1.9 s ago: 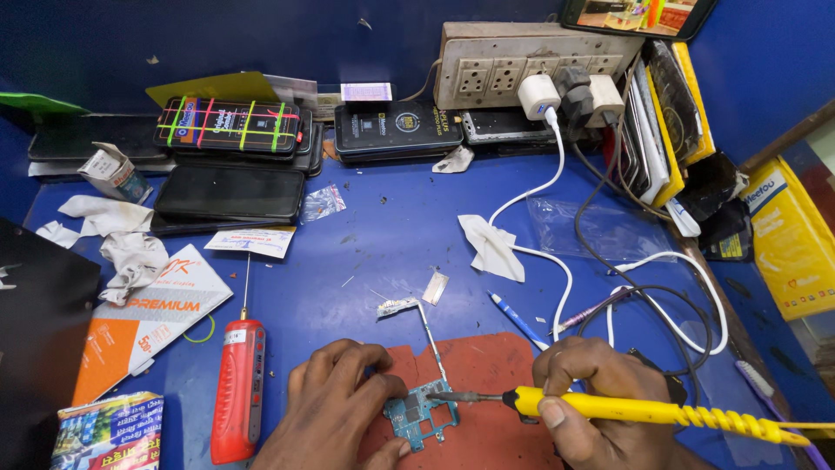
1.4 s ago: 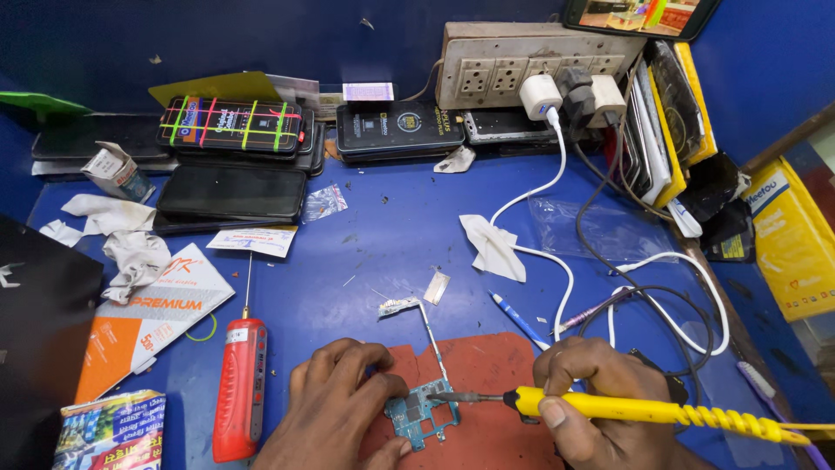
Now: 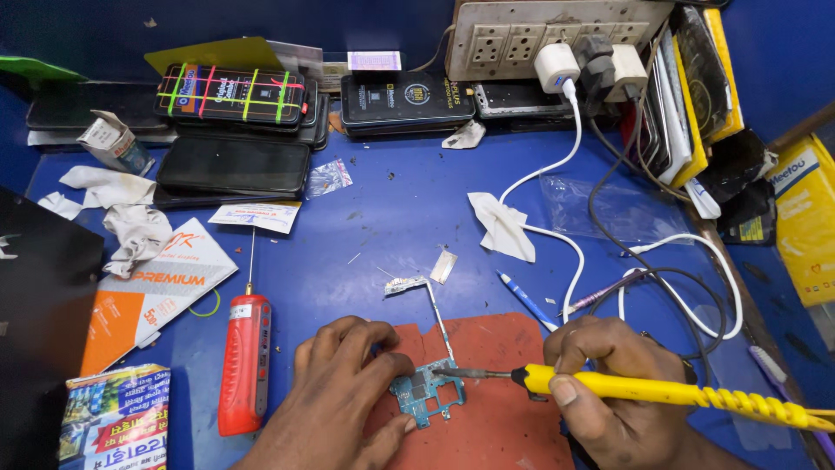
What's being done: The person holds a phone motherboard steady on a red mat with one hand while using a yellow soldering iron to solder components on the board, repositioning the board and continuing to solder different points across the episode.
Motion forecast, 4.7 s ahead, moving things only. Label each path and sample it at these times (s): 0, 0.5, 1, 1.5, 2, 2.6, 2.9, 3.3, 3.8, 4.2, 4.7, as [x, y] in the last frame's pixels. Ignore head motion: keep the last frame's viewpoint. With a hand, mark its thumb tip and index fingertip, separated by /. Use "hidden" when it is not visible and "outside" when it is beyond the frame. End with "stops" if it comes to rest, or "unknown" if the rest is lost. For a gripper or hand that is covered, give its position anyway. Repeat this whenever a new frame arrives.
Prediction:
yellow soldering iron: [624, 388] [625, 385] [621, 366] hidden hidden [621, 366] [621, 365] [625, 373] [625, 377] [628, 381] [625, 387]
blue phone motherboard: [428, 389] [429, 390] [439, 385] [440, 379] [442, 373] [426, 379] [425, 379] [424, 385] stops
right hand: [563, 375]/[570, 362] [564, 371]/[571, 359] [576, 355]/[577, 349] unknown

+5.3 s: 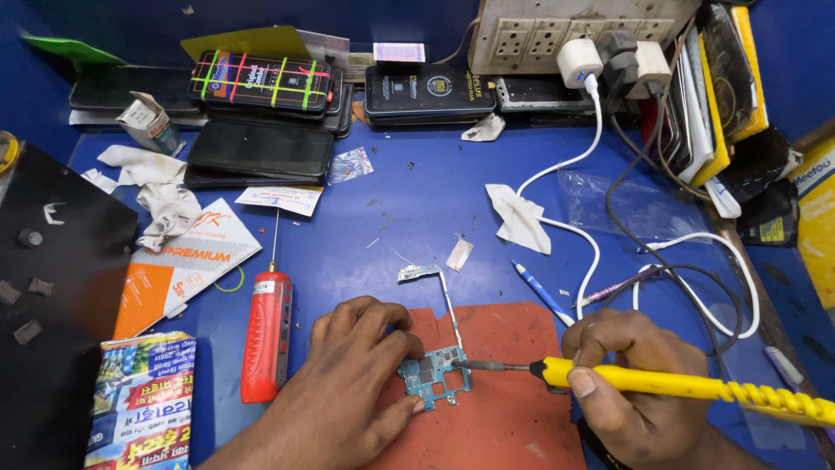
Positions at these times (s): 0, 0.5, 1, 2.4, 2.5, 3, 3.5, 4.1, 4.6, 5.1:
right hand: [579, 367]/[587, 357] [584, 355]/[593, 346] stops

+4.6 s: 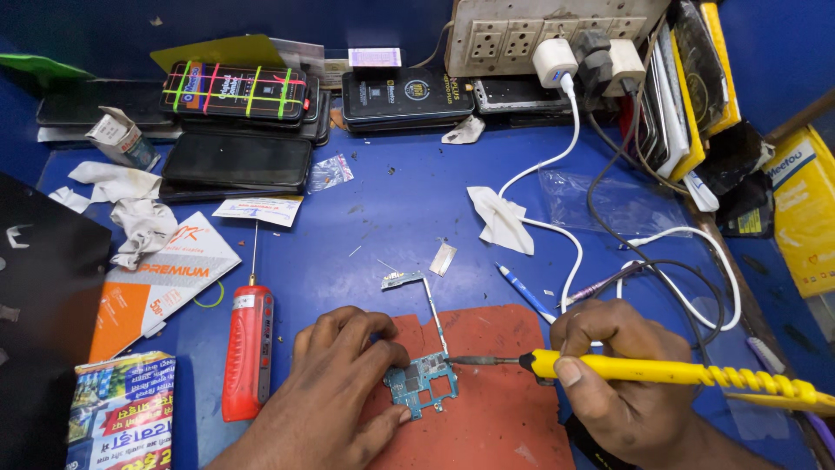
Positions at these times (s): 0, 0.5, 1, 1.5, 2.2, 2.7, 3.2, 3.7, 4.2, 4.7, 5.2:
right hand: [565, 355]/[576, 345] [566, 355]/[573, 347] [564, 357]/[573, 348] [566, 360]/[573, 351] [565, 362]/[571, 352] [563, 361]/[570, 354] [561, 361]/[569, 353] [562, 359]/[570, 353] [556, 365]/[565, 353] stops

